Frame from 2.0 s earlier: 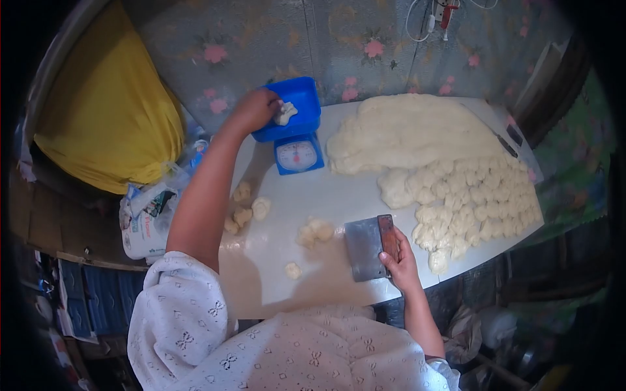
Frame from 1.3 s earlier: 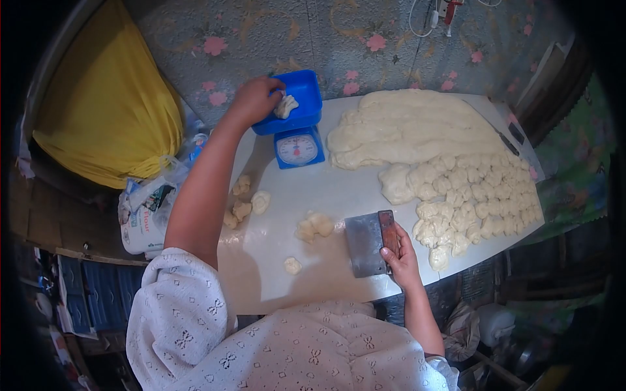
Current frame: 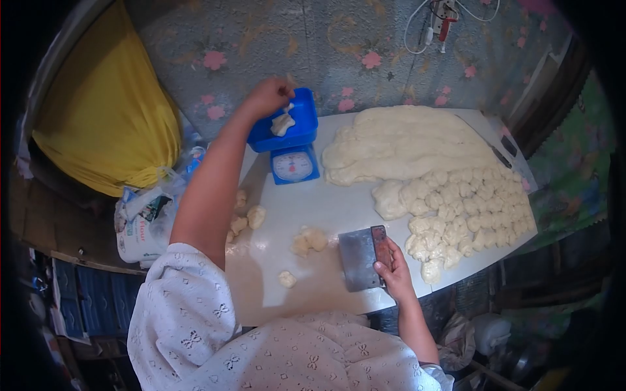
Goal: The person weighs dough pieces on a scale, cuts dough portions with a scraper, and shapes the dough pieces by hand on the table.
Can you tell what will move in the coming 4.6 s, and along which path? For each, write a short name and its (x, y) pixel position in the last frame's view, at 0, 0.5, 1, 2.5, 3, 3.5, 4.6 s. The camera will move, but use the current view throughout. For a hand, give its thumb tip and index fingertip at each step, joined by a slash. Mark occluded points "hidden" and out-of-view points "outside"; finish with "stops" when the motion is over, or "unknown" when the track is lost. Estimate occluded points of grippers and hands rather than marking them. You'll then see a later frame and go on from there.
small lumpy dough piece: (283, 123) (283, 126) (251, 164) (232, 265) stops
left hand: (285, 105)/(291, 94) (279, 130)/(286, 114) (245, 167)/(255, 152) (296, 258)/(285, 230) (278, 252)/(279, 245) (308, 248)/(308, 233) (293, 241)/(295, 233)
right hand: (375, 264)/(384, 238) (375, 264)/(383, 238) (375, 265)/(384, 239) (375, 263)/(385, 237) (375, 263)/(385, 238) (374, 263)/(385, 237) (311, 274)/(310, 254)

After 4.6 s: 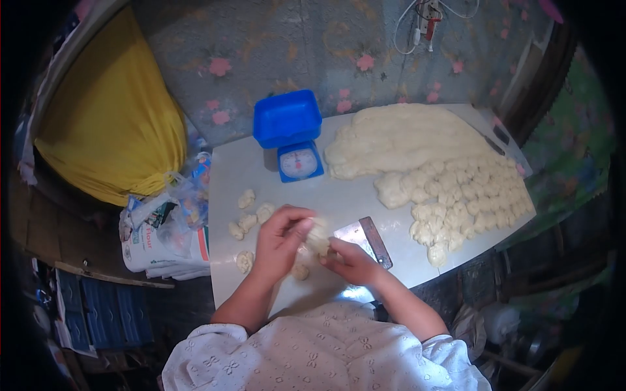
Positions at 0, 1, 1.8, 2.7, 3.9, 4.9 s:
metal dough scraper with wooden handle: (364, 243) (364, 243) (364, 243) (364, 243) (363, 249) (331, 203)
rounded dough piece: (316, 238) (358, 167) (288, 121) (289, 126) (317, 219) (327, 224)
left hand: (308, 224)/(309, 216) (285, 271)/(272, 244) (275, 299)/(265, 285) (273, 296)/(264, 283) (313, 238)/(305, 224) (323, 235)/(330, 227)
right hand: (324, 261)/(321, 242) (347, 172)/(357, 145) (279, 114)/(284, 112) (279, 122)/(277, 101) (367, 245)/(375, 225) (344, 216)/(340, 185)

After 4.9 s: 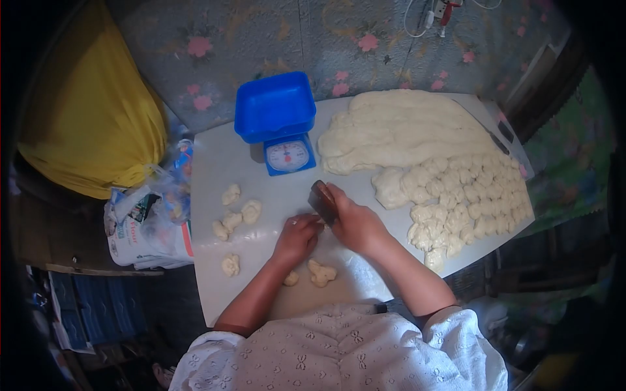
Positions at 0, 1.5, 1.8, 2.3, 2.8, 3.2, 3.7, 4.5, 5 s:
metal dough scraper with wooden handle: (324, 203) (367, 255) (368, 254) (370, 252) (371, 253) (371, 253) (372, 253) (371, 253) (358, 245)
rounded dough piece: (319, 224) (283, 239) (267, 203) (277, 109) (275, 114) (275, 114) (279, 108) (286, 203) (279, 236)
left hand: (314, 236)/(321, 227) (285, 256)/(292, 239) (268, 208)/(266, 192) (276, 110)/(284, 87) (274, 103)/(284, 81) (273, 100)/(279, 79) (281, 121)/(283, 96) (283, 215)/(289, 187) (280, 243)/(278, 227)
right hand: (338, 221)/(335, 185) (384, 263)/(390, 227) (382, 264)/(389, 228) (382, 263)/(391, 228) (382, 262)/(391, 227) (382, 262)/(391, 227) (382, 262)/(391, 227) (382, 261)/(390, 227) (369, 255)/(376, 216)

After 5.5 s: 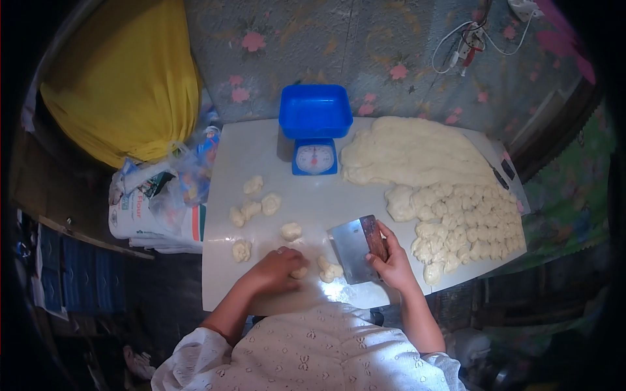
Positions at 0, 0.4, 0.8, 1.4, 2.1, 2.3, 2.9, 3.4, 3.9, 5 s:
metal dough scraper with wooden handle: (358, 250) (373, 254) (373, 263) stops
small dough ball: (299, 271) hidden hidden hidden (329, 251) stops
irregular dough piece: (329, 269) (332, 273) (331, 263) (329, 246) (302, 103) (310, 105) (319, 116) (319, 116) (320, 116) (322, 230)
left hand: (300, 272)/(303, 258) (331, 265)/(333, 254) (330, 281)/(333, 270) (328, 248)/(332, 225) (312, 92)/(316, 92) (317, 98)/(318, 91) (324, 107)/(323, 89) (321, 95)/(318, 80) (322, 109)/(319, 91) (315, 239)/(329, 220)
right hand: (370, 257)/(379, 223) (382, 260)/(394, 229) (382, 267)/(391, 242) stops

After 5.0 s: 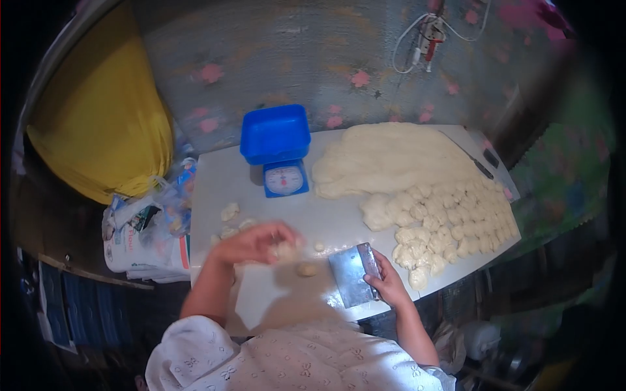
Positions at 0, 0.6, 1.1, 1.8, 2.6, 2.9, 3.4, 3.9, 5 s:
metal dough scraper with wooden handle: (355, 275) (330, 278) (298, 282) (281, 257) (366, 272) stops
small dough ball: (307, 269) (293, 289) (295, 296) hidden hidden (318, 235) (309, 225) (301, 215) (301, 215)
irregular dough piece: (285, 252) hidden hidden (262, 292) (255, 281) stops
large dough chunk: (379, 212) (379, 212) (379, 212) (379, 212) (379, 212) (379, 212) (379, 212) (376, 213) (316, 285)
left hand: (278, 262)/(292, 241) (290, 304)/(296, 293) (292, 306)/(294, 302) (264, 296)/(264, 284) (298, 283)/(304, 270) (296, 300)/(302, 290) (280, 267)/(301, 264) (268, 226)/(269, 200) (291, 262)/(321, 263)
right hand: (365, 278)/(370, 251) (345, 283)/(351, 250) (313, 292)/(309, 259) (297, 258)/(294, 225) (310, 280)/(304, 263) (319, 245)/(315, 233) (300, 275)/(292, 261) (382, 228)/(377, 198) (347, 274)/(325, 251)

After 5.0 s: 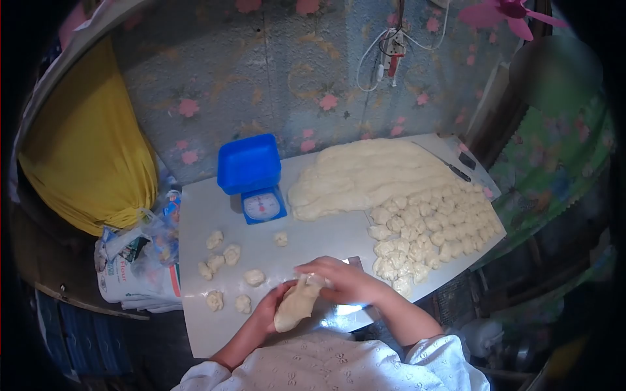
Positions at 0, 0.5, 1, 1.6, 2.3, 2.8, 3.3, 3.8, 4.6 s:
large dough chunk: (297, 302) (291, 294) (305, 287) (306, 290) (308, 288) (308, 274) (305, 277) (305, 272) (304, 267)
left hand: (272, 282)/(302, 281) (280, 309)/(279, 278) (292, 320)/(281, 295) (279, 307)/(283, 284) (298, 307)/(295, 285) (289, 315)/(285, 292) (300, 312)/(298, 290) (281, 307)/(284, 290) (306, 301)/(292, 273)
right hand: (325, 289)/(300, 270) (313, 295)/(301, 275) (333, 279)/(318, 256) (334, 266)/(325, 255) (324, 289)/(310, 271) (340, 242)/(332, 238) (325, 273)/(309, 254) (332, 256)/(320, 248) (306, 248)/(311, 224)

